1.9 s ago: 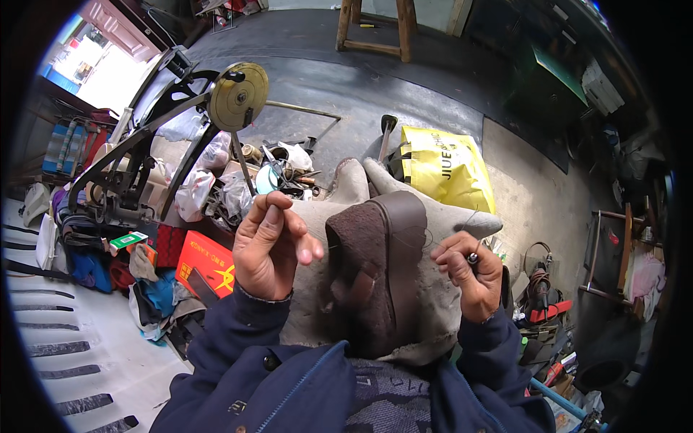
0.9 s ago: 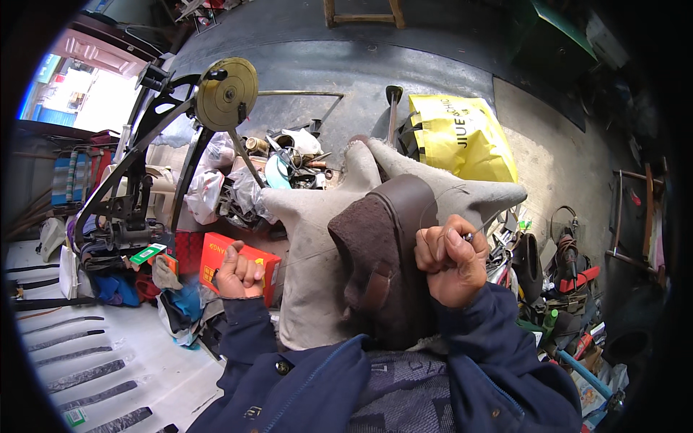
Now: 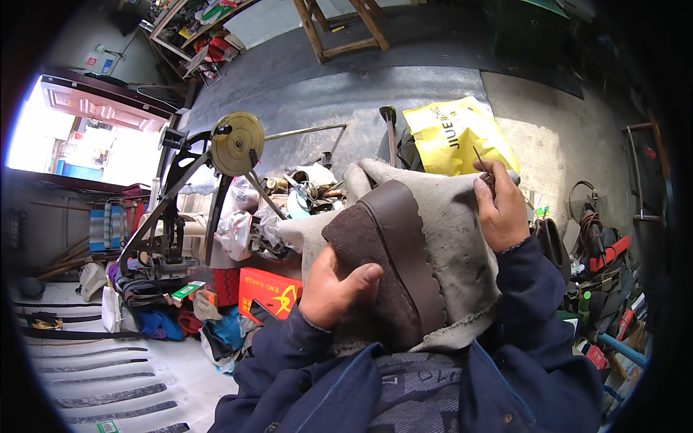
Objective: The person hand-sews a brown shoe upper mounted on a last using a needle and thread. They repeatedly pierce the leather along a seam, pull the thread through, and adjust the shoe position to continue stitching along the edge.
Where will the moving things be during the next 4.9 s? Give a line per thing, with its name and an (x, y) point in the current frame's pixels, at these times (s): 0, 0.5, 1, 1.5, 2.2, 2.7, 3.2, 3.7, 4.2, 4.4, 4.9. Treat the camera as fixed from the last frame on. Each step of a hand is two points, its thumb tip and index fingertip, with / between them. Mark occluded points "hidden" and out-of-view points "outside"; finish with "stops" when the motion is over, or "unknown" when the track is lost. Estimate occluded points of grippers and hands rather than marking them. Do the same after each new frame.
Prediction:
brown shoe: (384, 260) (383, 254) (381, 253) (382, 255) (383, 256) (386, 255) (385, 254) (386, 252) (387, 249) (388, 246) (383, 255)
sewing awl: (485, 174) (416, 256) (409, 251) (404, 249) (405, 238) (408, 231) (407, 228) (405, 226) (400, 226) (402, 225) (413, 225)
thin sewing thread: (351, 253) (411, 221) (411, 221) hidden hidden hidden hidden hidden hidden hidden hidden
left hand: (379, 262)/(366, 231) (380, 248)/(380, 219) (376, 244)/(377, 221) (377, 243)/(380, 222) (379, 244)/(381, 221) (379, 240)/(384, 218) (380, 240)/(387, 215) (382, 238)/(386, 211) (372, 243)/(373, 214) (374, 242)/(376, 216) (339, 246)/(349, 235)
right hand: (482, 172)/(480, 162) (429, 277)/(408, 246) (426, 270)/(403, 240) (422, 273)/(398, 240) (428, 244)/(397, 235) (429, 241)/(399, 233) (425, 231)/(399, 227) (422, 232)/(402, 227) (402, 238)/(394, 232) (396, 238)/(391, 229) (413, 236)/(407, 228)

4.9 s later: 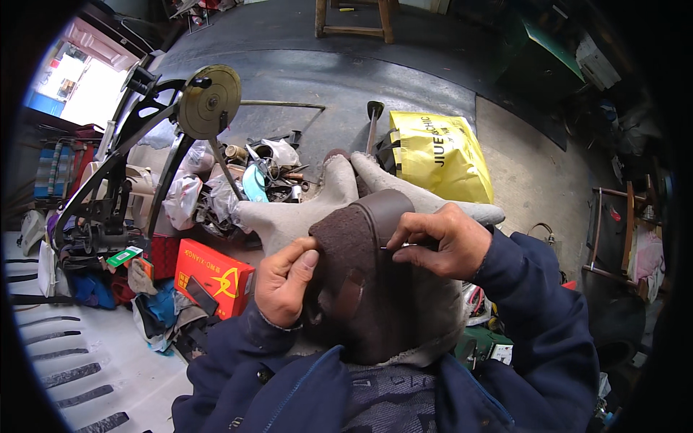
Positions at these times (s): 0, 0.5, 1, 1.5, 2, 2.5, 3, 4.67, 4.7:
brown shoe: (368, 273) (372, 279) (386, 284) (384, 272) (378, 277) (369, 284) (376, 274) stops
sewing awl: (403, 246) (408, 250) (421, 255) (421, 239) (416, 236) (442, 269) (446, 302) (414, 267) (415, 268)
thin sewing thread: hidden (322, 268) hidden hidden hidden (425, 262) (428, 266) (388, 247) (392, 250)
left hand: (318, 253)/(327, 241) (286, 278)/(290, 281) (354, 259)/(370, 239) (370, 257)/(380, 231) (360, 263)/(381, 247) (346, 259)/(356, 239) (385, 263)/(385, 230) (344, 244)/(348, 243) (364, 249)/(368, 242)
right hand: (401, 257)/(396, 248) (408, 261)/(404, 249) (418, 263)/(423, 252) (408, 254)/(421, 236) (401, 258)/(434, 233) (438, 282)/(438, 247) (424, 310)/(428, 308) (389, 271)/(409, 255) (392, 273)/(408, 258)

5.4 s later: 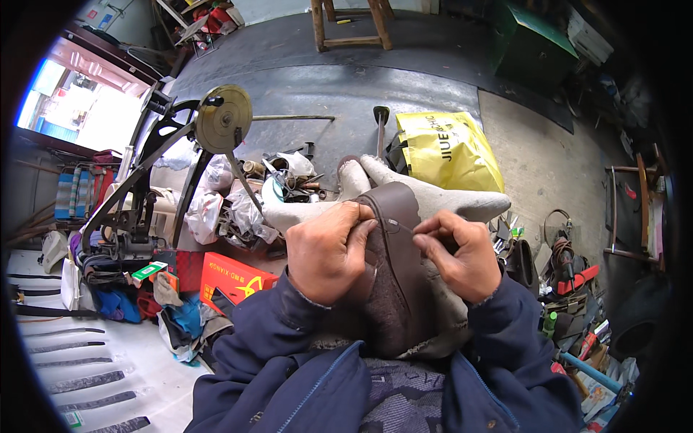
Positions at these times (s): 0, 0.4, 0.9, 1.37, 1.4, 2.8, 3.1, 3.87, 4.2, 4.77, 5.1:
sewing awl: (442, 239) (500, 234) (468, 246) (448, 236) (447, 237) (411, 268) (407, 261) (404, 258) (403, 258) (404, 243) (405, 244)
thin sewing thread: (398, 225) (446, 211) (419, 232) (295, 239) (295, 240) (411, 238) hidden hidden hidden hidden hidden
left hand: (369, 225)/(368, 218) (372, 223)/(369, 217) (257, 222)/(291, 233) (183, 225)/(201, 230) (181, 225)/(197, 231) (391, 258)/(389, 229) (377, 254)/(383, 222) (375, 247)/(381, 221) stops
right hand: (421, 241)/(423, 237) (501, 199)/(483, 190) (443, 244)/(443, 253) (435, 233)/(434, 259) (432, 235)/(434, 260) (423, 285)/(412, 253) (418, 285)/(405, 251) (416, 277)/(400, 245) (419, 281)/(399, 249) (420, 253)/(396, 245) (421, 253)/(397, 244)

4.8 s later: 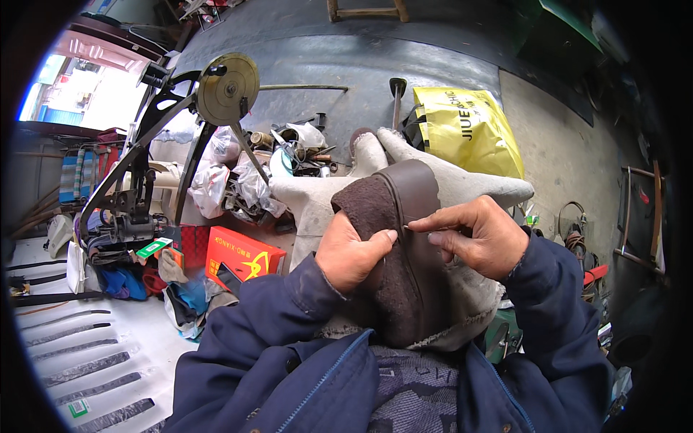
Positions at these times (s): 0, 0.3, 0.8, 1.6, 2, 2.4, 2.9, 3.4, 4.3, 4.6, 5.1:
brown shoe: (396, 247) (397, 245) (399, 249) (416, 227) (416, 248) (404, 253) (399, 255) (400, 249) (398, 255) (404, 252) (405, 249)
sewing awl: (422, 228) (424, 230) (426, 227) (441, 210) (444, 218) (432, 227) (428, 226) (436, 222) (450, 255) (455, 266) (464, 253)
thin sewing thread: hidden hidden hidden hidden hidden hidden hidden hidden hidden (437, 248) (454, 239)
left hand: (394, 233)/(406, 203) (390, 231)/(400, 201) (400, 232)/(404, 194) (420, 223)/(417, 184) (406, 236)/(397, 214) (316, 237)/(326, 246) (369, 230)/(390, 211) (374, 240)/(397, 223) (400, 241)/(398, 199) (410, 232)/(410, 197) (403, 226)/(405, 200)
right hand: (439, 240)/(414, 230) (440, 240)/(415, 229) (438, 235)/(418, 227) (436, 219)/(428, 213) (444, 230)/(444, 219) (433, 237)/(436, 222) (424, 236)/(433, 220) (415, 239)/(446, 215) (478, 218)/(464, 232) (446, 273)/(455, 283) (451, 263)/(459, 274)

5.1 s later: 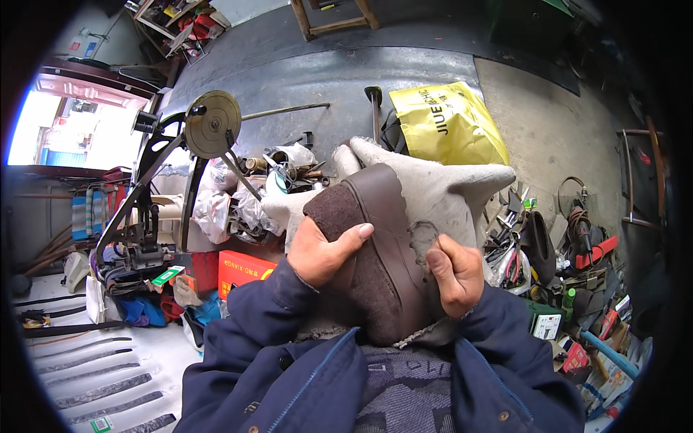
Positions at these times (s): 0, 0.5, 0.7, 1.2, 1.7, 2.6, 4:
sewing awl: (435, 246) (409, 229) (411, 228) (403, 255) (406, 248) (410, 236) (408, 253)
thin sewing thread: (422, 233) (395, 232) (278, 231) (380, 243) (425, 227) (293, 238) (418, 225)
left hand: (369, 228)/(371, 203) (240, 221)/(257, 253) (189, 202)/(208, 229) (366, 245)/(373, 233) (354, 223)/(352, 218) (221, 214)/(248, 214) (371, 254)/(369, 220)
right hand: (421, 257)/(435, 267) (379, 258)/(403, 234) (378, 255)/(406, 230) (398, 265)/(391, 247) (518, 180)/(486, 194) (389, 239)/(400, 251) (424, 274)/(407, 243)

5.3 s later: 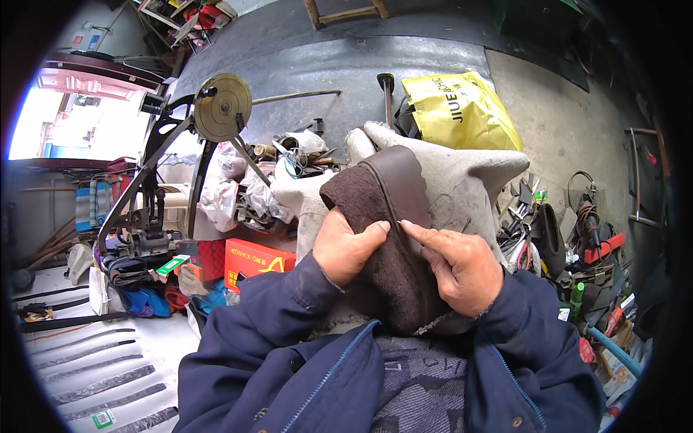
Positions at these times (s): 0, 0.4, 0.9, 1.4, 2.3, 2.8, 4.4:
sewing awl: (416, 237) (415, 222) (418, 220) (420, 220) (420, 217) (423, 217) (451, 237)
left hand: (388, 225)/(391, 194) (386, 224)/(395, 196) (391, 223)/(396, 191) (389, 228)/(391, 196) (387, 226)/(386, 201) (302, 227)/(313, 236) (357, 232)/(359, 195)
right hand: (430, 258)/(406, 221) (430, 230)/(407, 220) (432, 229)/(411, 220) (430, 225)/(410, 219) (422, 227)/(415, 213) (422, 227)/(420, 213) (450, 250)/(430, 199)

